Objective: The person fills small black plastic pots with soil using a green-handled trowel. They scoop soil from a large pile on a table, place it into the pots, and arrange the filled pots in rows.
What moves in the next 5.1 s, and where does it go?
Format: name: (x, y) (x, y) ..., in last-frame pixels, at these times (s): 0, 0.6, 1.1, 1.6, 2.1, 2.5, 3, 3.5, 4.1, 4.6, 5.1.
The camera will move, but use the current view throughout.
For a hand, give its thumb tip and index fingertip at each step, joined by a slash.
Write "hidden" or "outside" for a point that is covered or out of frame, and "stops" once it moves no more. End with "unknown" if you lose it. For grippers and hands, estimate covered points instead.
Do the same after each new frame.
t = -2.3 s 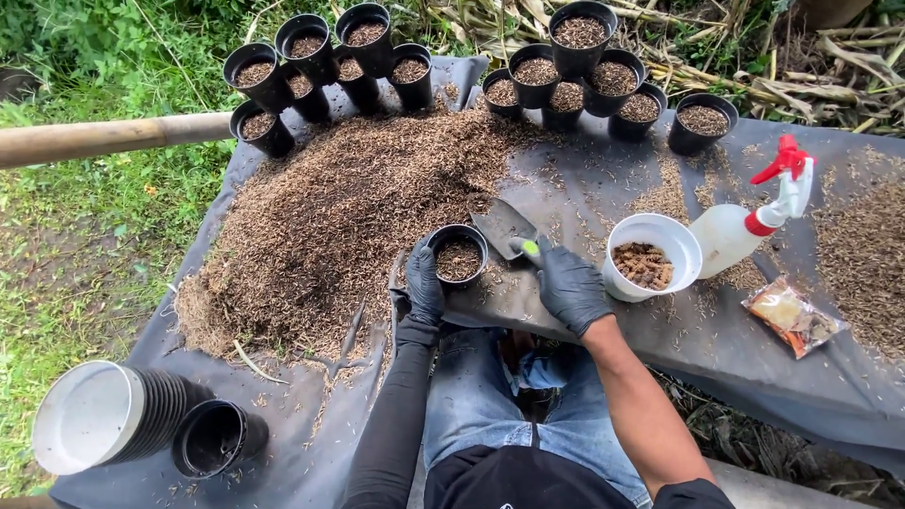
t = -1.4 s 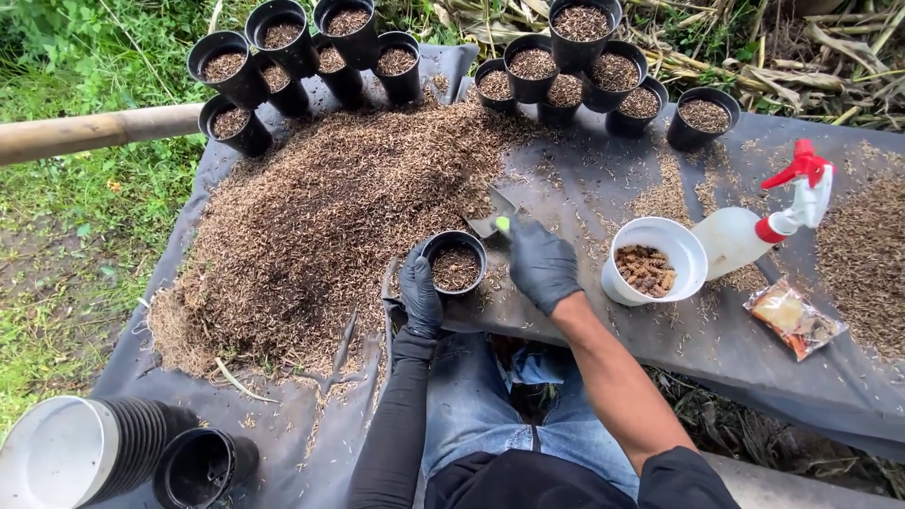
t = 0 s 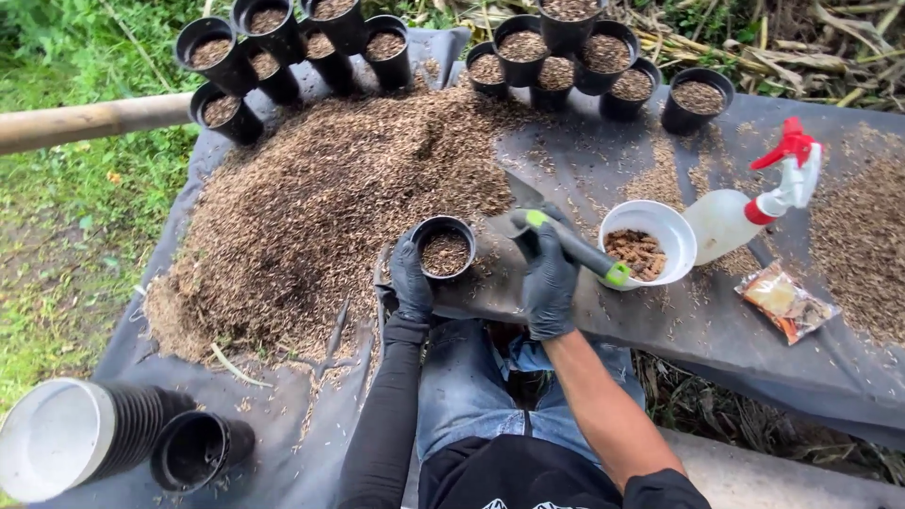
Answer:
green-handled trowel: (540, 223) (537, 246) (541, 249) (559, 253) (535, 251) (557, 251) (533, 244) (526, 236) (522, 217) (552, 239) (534, 243)
right hand: (538, 212)/(549, 203) (531, 238)/(540, 227) (535, 242)/(544, 232) (565, 246)/(574, 237) (528, 245)/(539, 235) (549, 239)/(563, 230) (533, 232)/(547, 222) (514, 230)/(523, 222) (522, 207)/(532, 200) (558, 229)/(569, 224) (523, 240)/(534, 233)

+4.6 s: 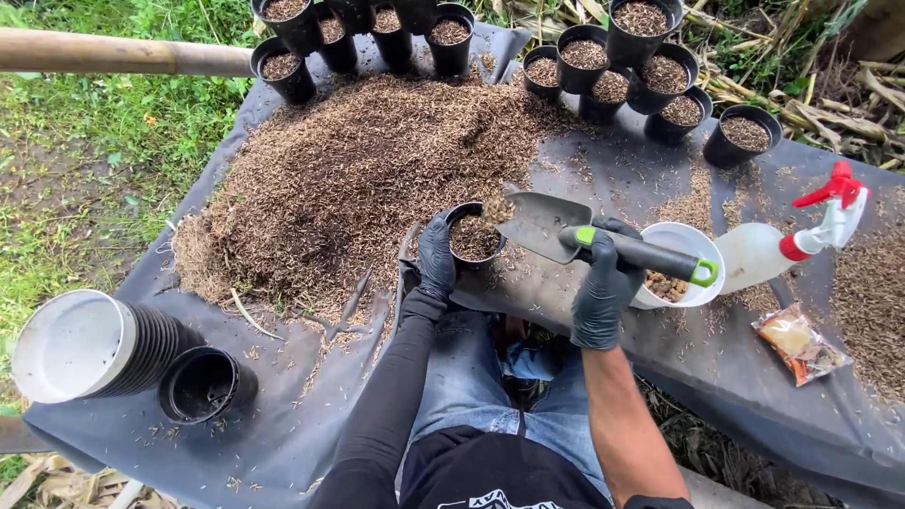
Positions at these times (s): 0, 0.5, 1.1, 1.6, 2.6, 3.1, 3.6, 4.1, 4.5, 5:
green-handled trowel: (590, 238) (577, 235) (576, 241) (563, 215) (552, 213) (577, 238) (573, 241) (600, 250) (592, 238) (559, 244)
right hand: (598, 228)/(609, 226) (567, 231)/(579, 225) (568, 232)/(588, 225) (549, 208)/(563, 205) (554, 207)/(563, 197) (584, 225)/(591, 222) (579, 229)/(585, 223) (603, 238)/(614, 234) (591, 231)/(605, 224) (546, 233)/(562, 223)

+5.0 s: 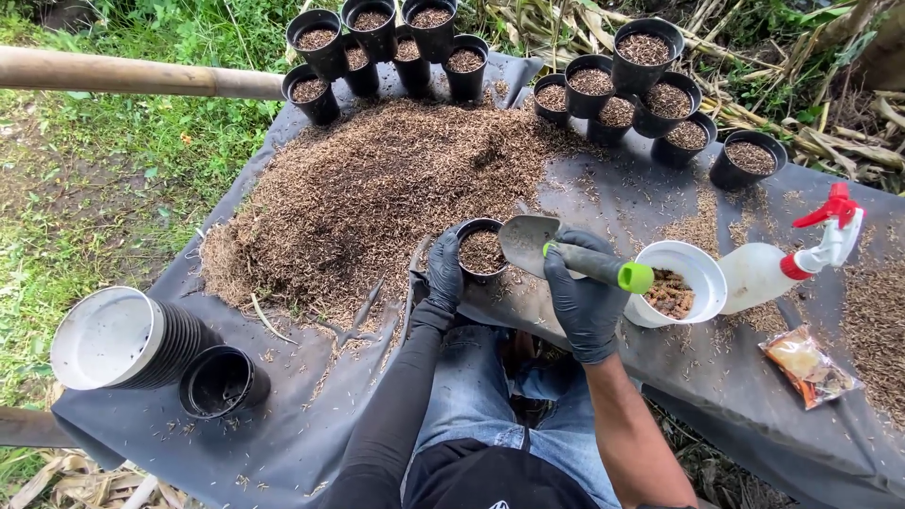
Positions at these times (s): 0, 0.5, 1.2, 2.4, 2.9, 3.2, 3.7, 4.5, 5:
green-handled trowel: (560, 253) (567, 248) (576, 248) (578, 244) (547, 228) (559, 230) (569, 258) (568, 267) (573, 272)
left hand: (453, 233)/(469, 223) (453, 232)/(470, 222) (452, 234)/(469, 224) (454, 233)/(470, 224) (454, 234)/(470, 225) (453, 234)/(469, 225) (452, 234)/(471, 220) (453, 233)/(467, 220) (481, 261)/(461, 226)
right hand: (548, 243)/(563, 233) (558, 240)/(575, 232) (571, 240)/(589, 233) (596, 251)/(568, 247) (559, 227)/(559, 229) (576, 230)/(576, 230) (602, 255)/(606, 255) (581, 269)/(586, 270) (584, 278)/(590, 280)

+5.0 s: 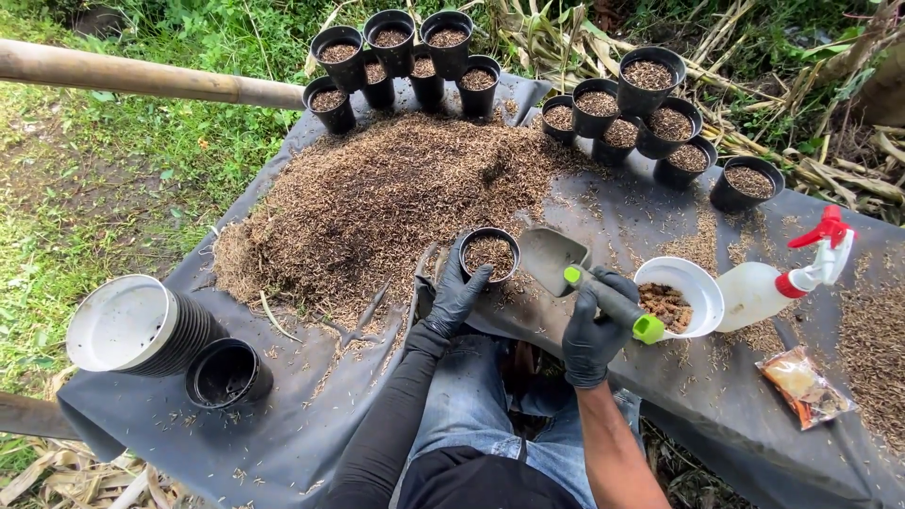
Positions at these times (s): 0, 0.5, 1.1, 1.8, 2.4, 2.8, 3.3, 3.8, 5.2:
green-handled trowel: (577, 277) (576, 271) (583, 267) (569, 265) (559, 269) (559, 269) (559, 269) (559, 269) hidden
small black plastic pot: (489, 256) (493, 257) (494, 263) (484, 254) (483, 252) (474, 209) outside outside outside
left hand: (488, 265)/(470, 232) (482, 262)/(474, 233) (473, 244)/(483, 230) (466, 245)/(469, 223) (498, 282)/(475, 226) (473, 243)/(465, 191) (427, 16)/outside (408, 9)/outside (390, 53)/(387, 33)
right hand: (588, 282)/(593, 284) (588, 278)/(603, 273) (597, 276)/(612, 275) (581, 273)/(577, 273) (484, 288)/(524, 245) (446, 232)/(493, 178) (415, 10)/outside (417, 7)/outside (470, 40)/(488, 5)

